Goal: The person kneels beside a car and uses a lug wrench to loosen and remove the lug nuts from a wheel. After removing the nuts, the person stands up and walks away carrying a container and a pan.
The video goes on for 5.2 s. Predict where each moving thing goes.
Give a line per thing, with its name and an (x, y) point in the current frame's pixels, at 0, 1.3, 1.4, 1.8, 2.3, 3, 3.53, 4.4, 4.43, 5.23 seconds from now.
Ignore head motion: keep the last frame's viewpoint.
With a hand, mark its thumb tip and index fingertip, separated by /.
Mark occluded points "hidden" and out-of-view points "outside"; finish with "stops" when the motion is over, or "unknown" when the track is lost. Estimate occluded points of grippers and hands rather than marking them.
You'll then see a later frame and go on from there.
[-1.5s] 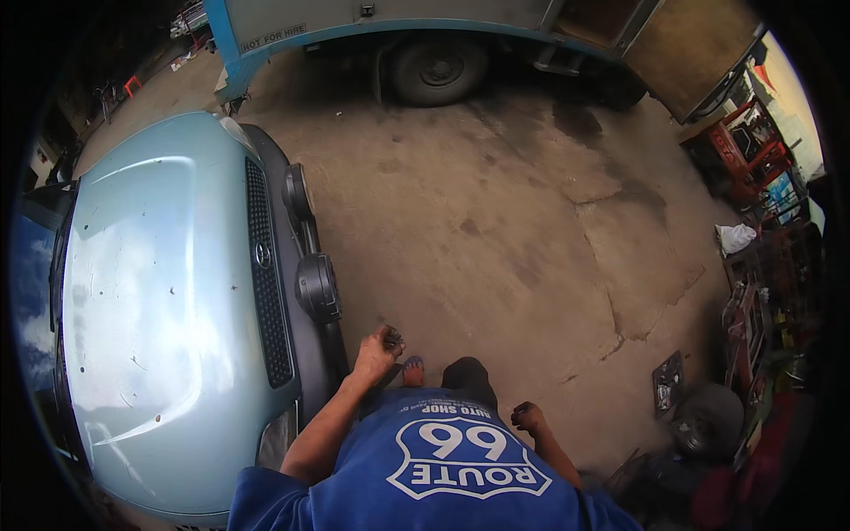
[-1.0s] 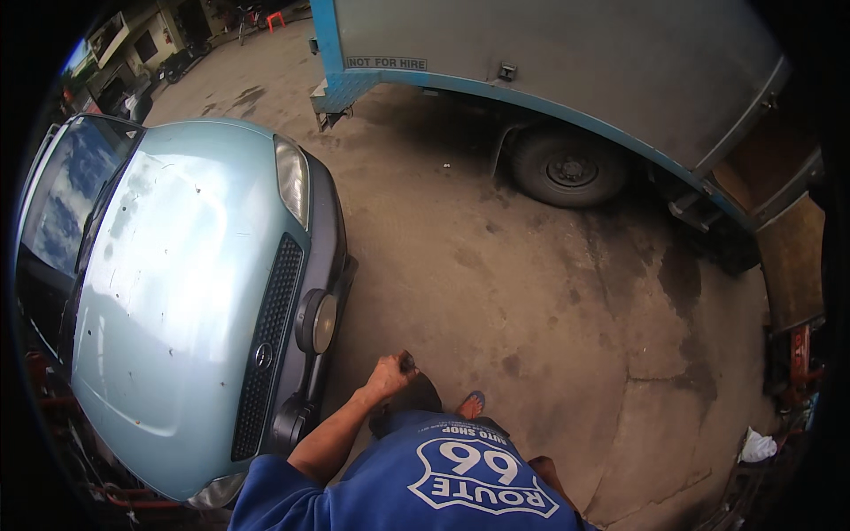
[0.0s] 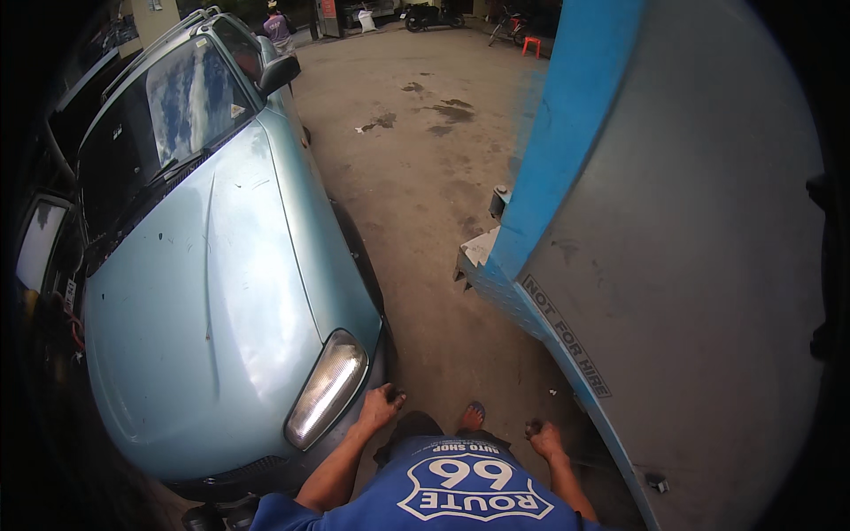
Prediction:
dark metal lug nut: (393, 393) (380, 228) (377, 226) (362, 200) (413, 172) (487, 128) (551, 107) hidden hidden (729, 193)
dark metal lug nut: (534, 429) (475, 240) (483, 245) (488, 259) hidden hidden hidden hidden hidden (703, 200)
left hand: (402, 394)/(395, 391) (388, 224)/(385, 230) (384, 223)/(381, 230) (370, 199)/(366, 202) (418, 175)/(416, 177) (490, 131)/(489, 131) (553, 109)/(553, 110) (660, 136)/(660, 136) (662, 138)/(662, 138) (728, 193)/(728, 195)
right hand: (531, 430)/(530, 425) (471, 242)/(473, 243) (479, 246)/(483, 249) (482, 258)/(485, 262) (502, 244)/(503, 248) (572, 173)/(571, 175) (598, 163)/(598, 166) (642, 169)/(642, 170) (647, 171)/(647, 172) (704, 201)/(702, 200)

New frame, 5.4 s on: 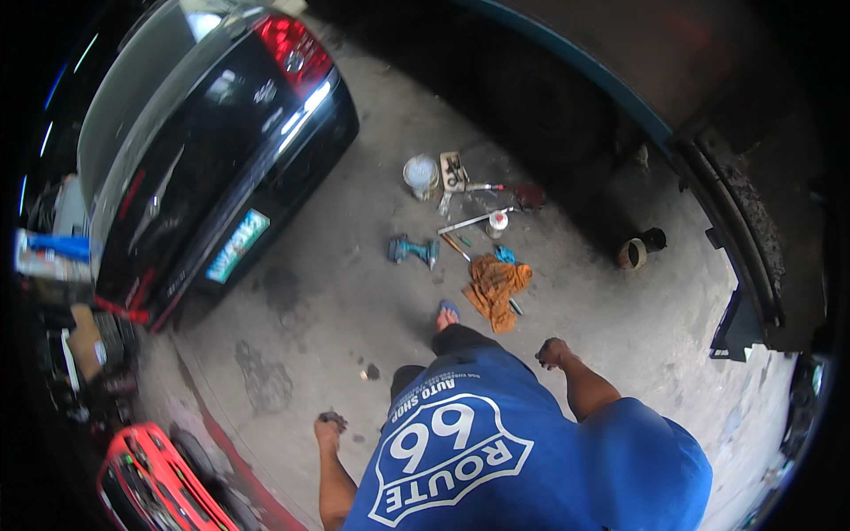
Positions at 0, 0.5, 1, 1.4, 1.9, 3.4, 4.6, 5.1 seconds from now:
dark metal lug nut: (332, 419) (295, 257) (348, 100) (384, 82) (480, 87) (514, 96) (519, 90) (520, 91)
dark metal lug nut: (543, 354) (482, 244) (449, 236) (512, 156) (521, 129) (547, 123) stops
left hand: (334, 423)/(336, 417) (298, 260)/(298, 261) (350, 102)/(351, 103) (387, 87)/(389, 86) (480, 89)/(480, 89) (515, 93)/(516, 96) (523, 92)/(524, 90) (523, 93)/(525, 91)
right hand: (536, 358)/(541, 364) (474, 247)/(482, 246) (443, 230)/(445, 237) (508, 154)/(515, 158) (518, 127)/(524, 129) (547, 119)/(552, 120) stops

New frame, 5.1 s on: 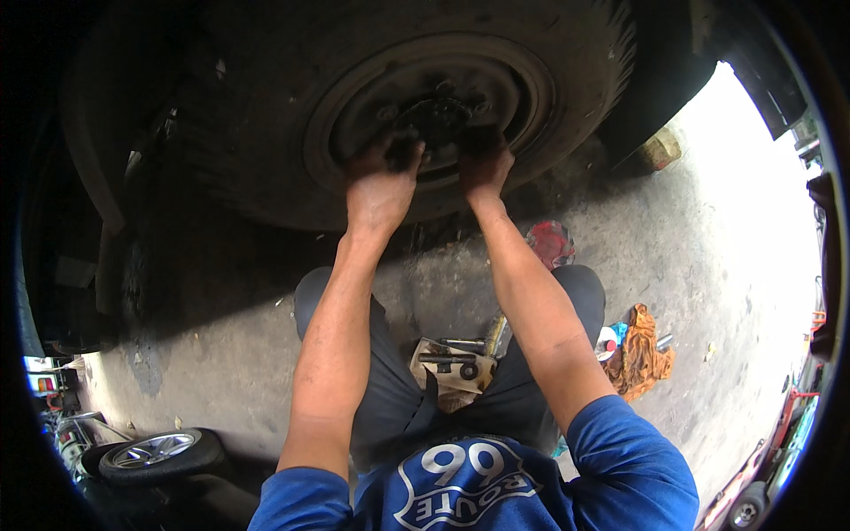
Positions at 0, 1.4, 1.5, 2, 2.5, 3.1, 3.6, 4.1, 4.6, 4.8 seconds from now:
long chrome lug wrench (breaker bar): (530, 337) (530, 337) (530, 337) (530, 337) (530, 337) (530, 337) (530, 337) (530, 337) (541, 347) (557, 331)
dark metal lug nut: (402, 150) (415, 155) (416, 155) (415, 155) (419, 157) (417, 146) hidden hidden hidden hidden
left hand: (417, 146)/(407, 136) (432, 153)/(422, 144) (433, 153)/(423, 144) (436, 154)/(425, 145) (438, 156)/(427, 145) (431, 158)/(413, 146) (430, 178)/(408, 159) (429, 266)/(431, 259) (437, 322)/(434, 315) (446, 327)/(441, 321)
right hand: (470, 137)/(475, 130) (461, 140)/(466, 136) (459, 141)/(464, 134) (466, 140)/(466, 135) (458, 140)/(459, 135) (457, 137)/(460, 126) (464, 136)/(466, 122) (603, 406)/(607, 406) (541, 388)/(545, 387) (545, 386)/(548, 382)

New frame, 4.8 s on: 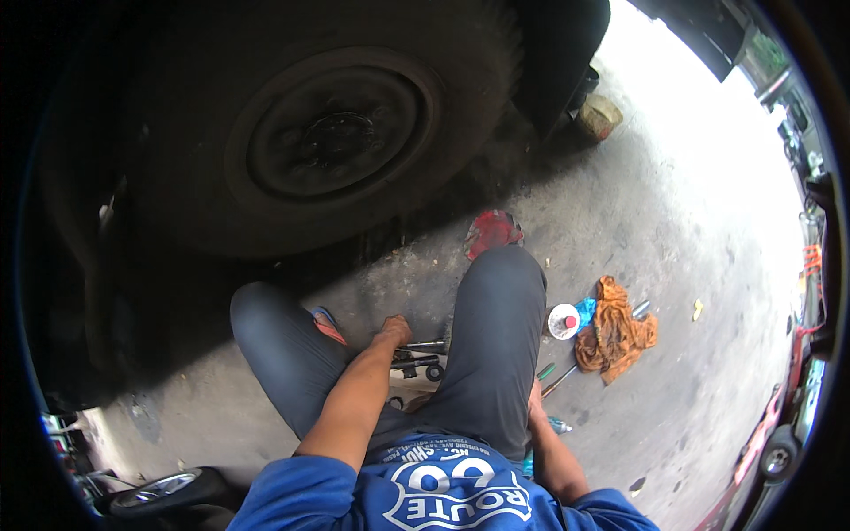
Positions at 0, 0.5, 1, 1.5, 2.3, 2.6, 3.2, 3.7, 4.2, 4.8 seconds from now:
long chrome lug wrench (breaker bar): (528, 328) (553, 251) (516, 241) (503, 86) (412, 73) (289, 126) (417, 21) (470, 181) (362, 227) (300, 143)
left hand: (406, 333)/(402, 328) (459, 169)/(463, 167) (394, 174)/(395, 178) (401, 144)/(412, 142) (391, 139)/(403, 134) (395, 144)/(402, 140) (386, 141)/(394, 137) (382, 140)/(391, 143) (322, 254)/(309, 258) (136, 119)/(142, 131)
right hand: (518, 376)/(521, 372) (599, 350)/(613, 327) (616, 339)/(611, 279) (385, 4)/outside (151, 119)/(125, 89) (154, 210)/(130, 189) (224, 113)/(199, 80) (530, 204)/(530, 211) (331, 284)/(341, 292) (193, 183)/(181, 106)

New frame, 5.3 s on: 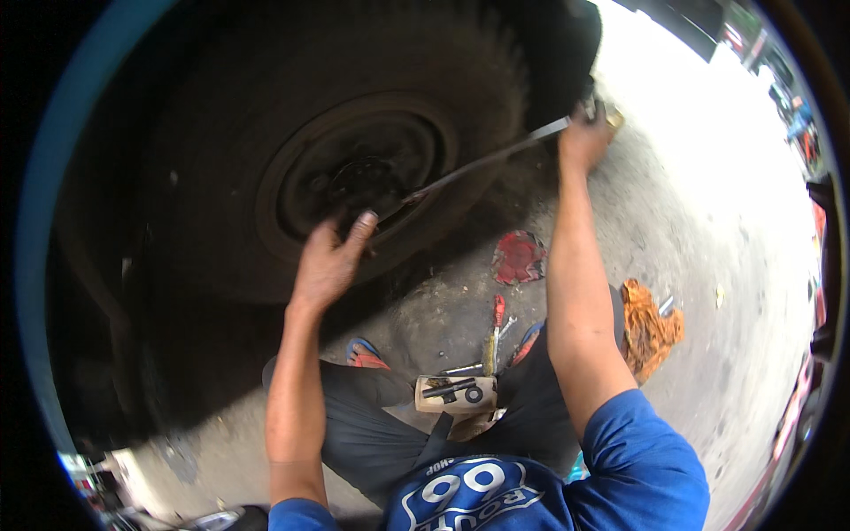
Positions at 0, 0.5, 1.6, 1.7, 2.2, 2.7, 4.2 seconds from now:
long chrome lug wrench (breaker bar): (498, 155) (420, 248) (421, 143) (469, 111) (458, 236) (503, 228) (340, 220)
left hand: (372, 217)/(363, 211) (351, 249)/(341, 234) (344, 102)/(354, 73) (389, 172)/(383, 154) (400, 197)/(393, 195) (403, 192)/(414, 193) (369, 201)/(377, 200)
right hand: (579, 106)/(601, 99) (410, 301)/(416, 295) (346, 15)/outside (503, 10)/outside (512, 259)/(516, 259) (579, 247)/(596, 235) (200, 301)/(177, 290)

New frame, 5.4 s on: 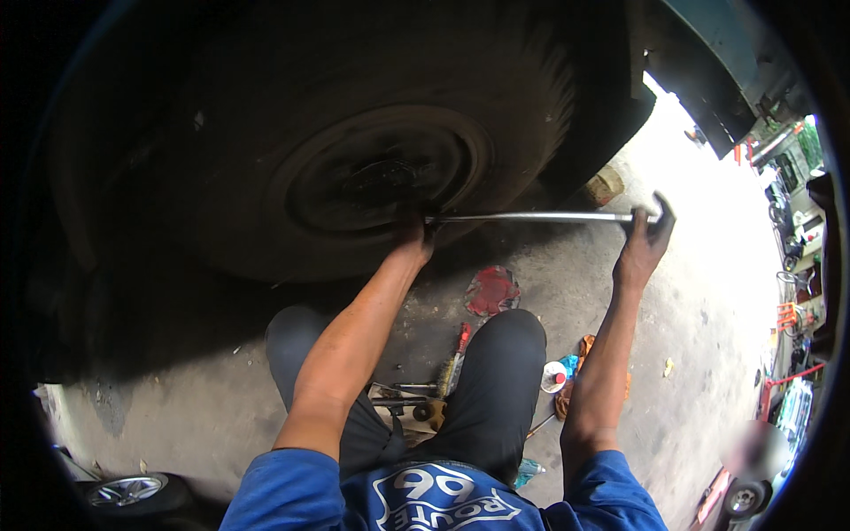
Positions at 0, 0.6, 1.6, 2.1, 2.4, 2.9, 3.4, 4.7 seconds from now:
long chrome lug wrench (breaker bar): (542, 216) (256, 154) (468, 247) (527, 228) (532, 167) (523, 160) (461, 255) (520, 145)
right hand: (637, 210)/(651, 199) (272, 176)/(229, 167) (514, 276)/(525, 275) (607, 243)/(612, 241) (629, 132)/(611, 108) (622, 118)/(606, 92) (500, 294)/(506, 293) (596, 101)/(602, 105)

